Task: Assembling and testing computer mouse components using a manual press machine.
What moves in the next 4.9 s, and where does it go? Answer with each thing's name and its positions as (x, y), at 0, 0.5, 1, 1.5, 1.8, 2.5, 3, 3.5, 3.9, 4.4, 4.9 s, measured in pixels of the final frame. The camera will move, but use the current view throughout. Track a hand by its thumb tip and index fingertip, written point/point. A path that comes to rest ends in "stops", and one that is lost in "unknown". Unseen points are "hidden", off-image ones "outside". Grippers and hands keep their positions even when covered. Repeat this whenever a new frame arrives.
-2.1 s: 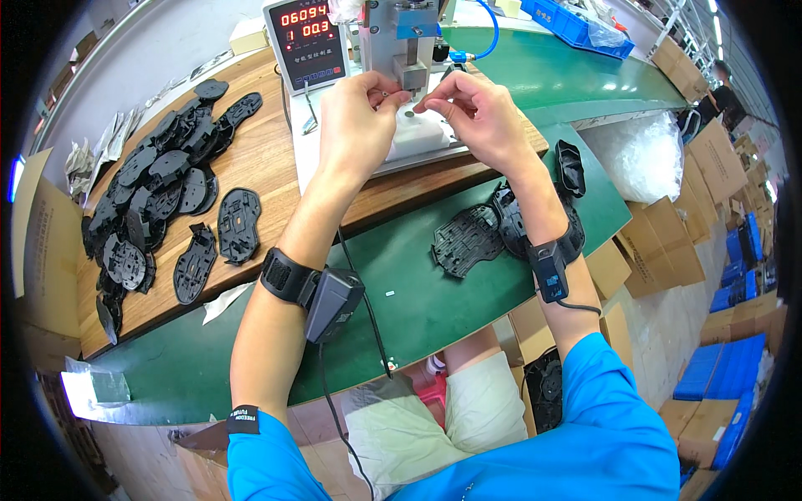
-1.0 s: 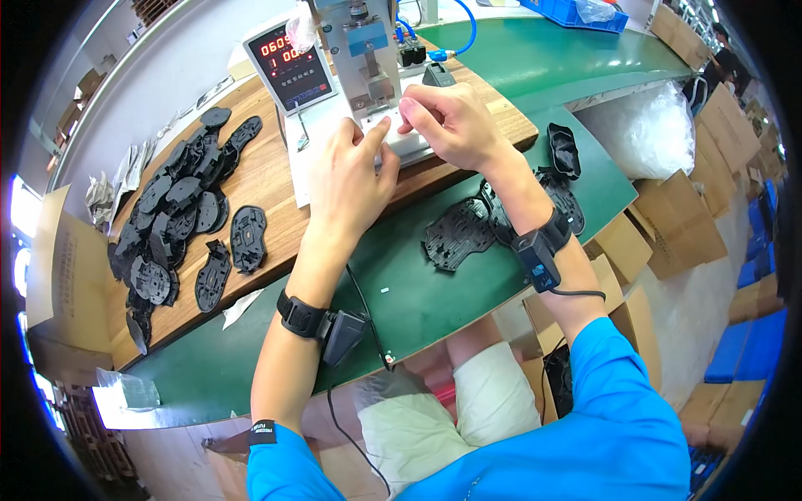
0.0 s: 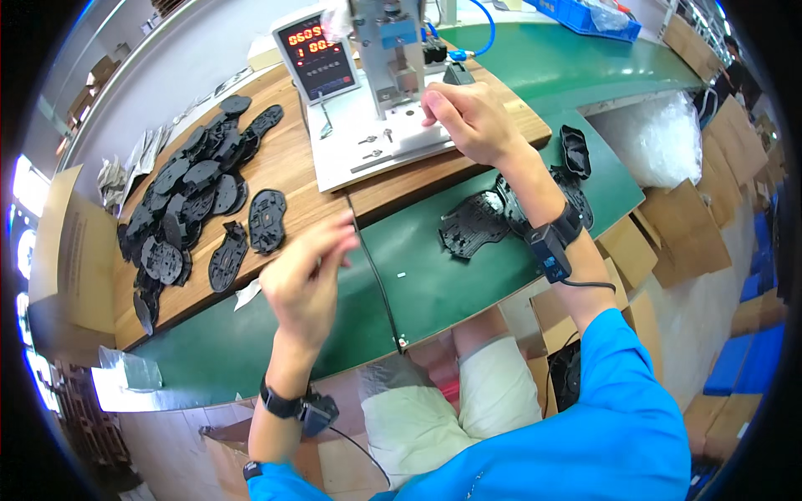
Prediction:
left hand: (343, 237)/(347, 231) (319, 425)/(304, 432) (349, 443)/(341, 441) (332, 334)/(315, 302) (323, 319)/(304, 287) (323, 318)/(307, 293) (321, 315)/(306, 293) (316, 312)/(302, 292) (315, 311)/(298, 291) (305, 299)/(275, 273) (310, 297)/(277, 267)
right hand: (429, 97)/(432, 113) (512, 298)/(512, 282) (550, 335)/(552, 329) (471, 219)/(464, 200) (420, 133)/(417, 105) (421, 138)/(415, 114) (434, 142)/(430, 115) (393, 146)/(401, 121) (440, 266)/(457, 300) (393, 302)/(380, 271) (416, 302)/(400, 276)

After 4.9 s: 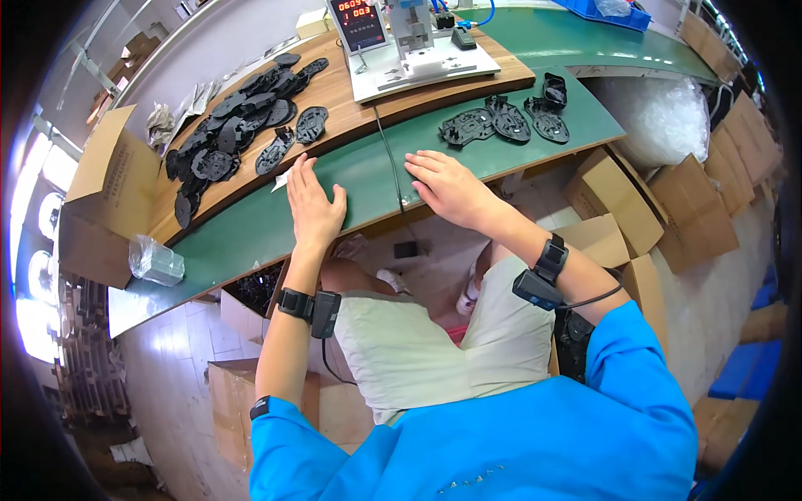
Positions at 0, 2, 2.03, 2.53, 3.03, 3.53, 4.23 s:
black oval mouse base plate: (311, 124) (311, 124) (311, 124) (311, 124) (311, 124) (311, 124) (423, 199)
small silver metal piece: hidden (356, 66) (355, 62) (339, 62) (344, 64) hidden hidden
left hand: (335, 187)/(313, 159) (336, 198)/(320, 177) (336, 198)/(320, 177) (334, 201)/(321, 178) (333, 201)/(318, 177) (336, 201)/(316, 177) (328, 199)/(311, 175)
right hand: (419, 184)/(406, 158) (382, 90)/(373, 47) (379, 85)/(371, 45) (361, 83)/(352, 53) (351, 63)/(351, 56) (326, 136)/(313, 117) (442, 219)/(436, 198)

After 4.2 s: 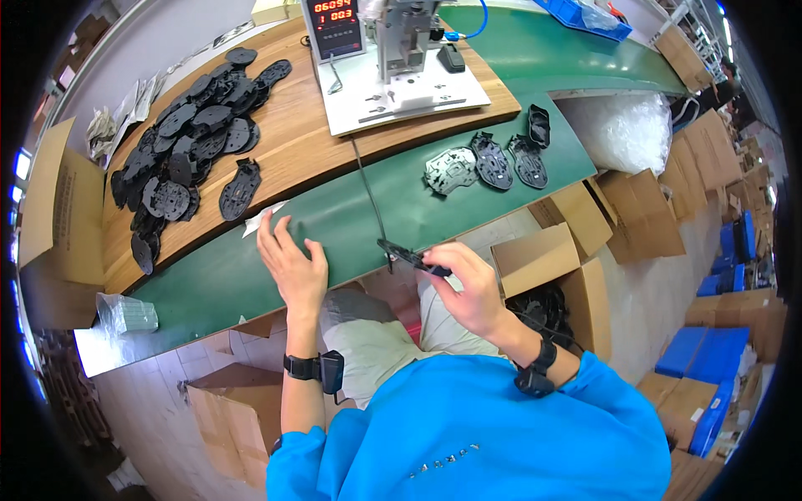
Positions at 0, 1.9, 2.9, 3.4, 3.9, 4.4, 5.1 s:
black oval mouse base plate: (414, 258) (405, 92) stops
black notched mouse base plate: (239, 189) (239, 189) (239, 189) (239, 189) (239, 189) (244, 186) (283, 168)
left hand: (305, 242)/(286, 218) (304, 236)/(291, 222) (308, 245)/(288, 220) (303, 240)/(282, 221) (304, 240)/(282, 216) (275, 200)/(243, 177) (286, 190)/(276, 163)
right hand: (432, 278)/(431, 264) (425, 109)/(412, 98) (429, 113)/(417, 105) (420, 111)/(412, 106) stops

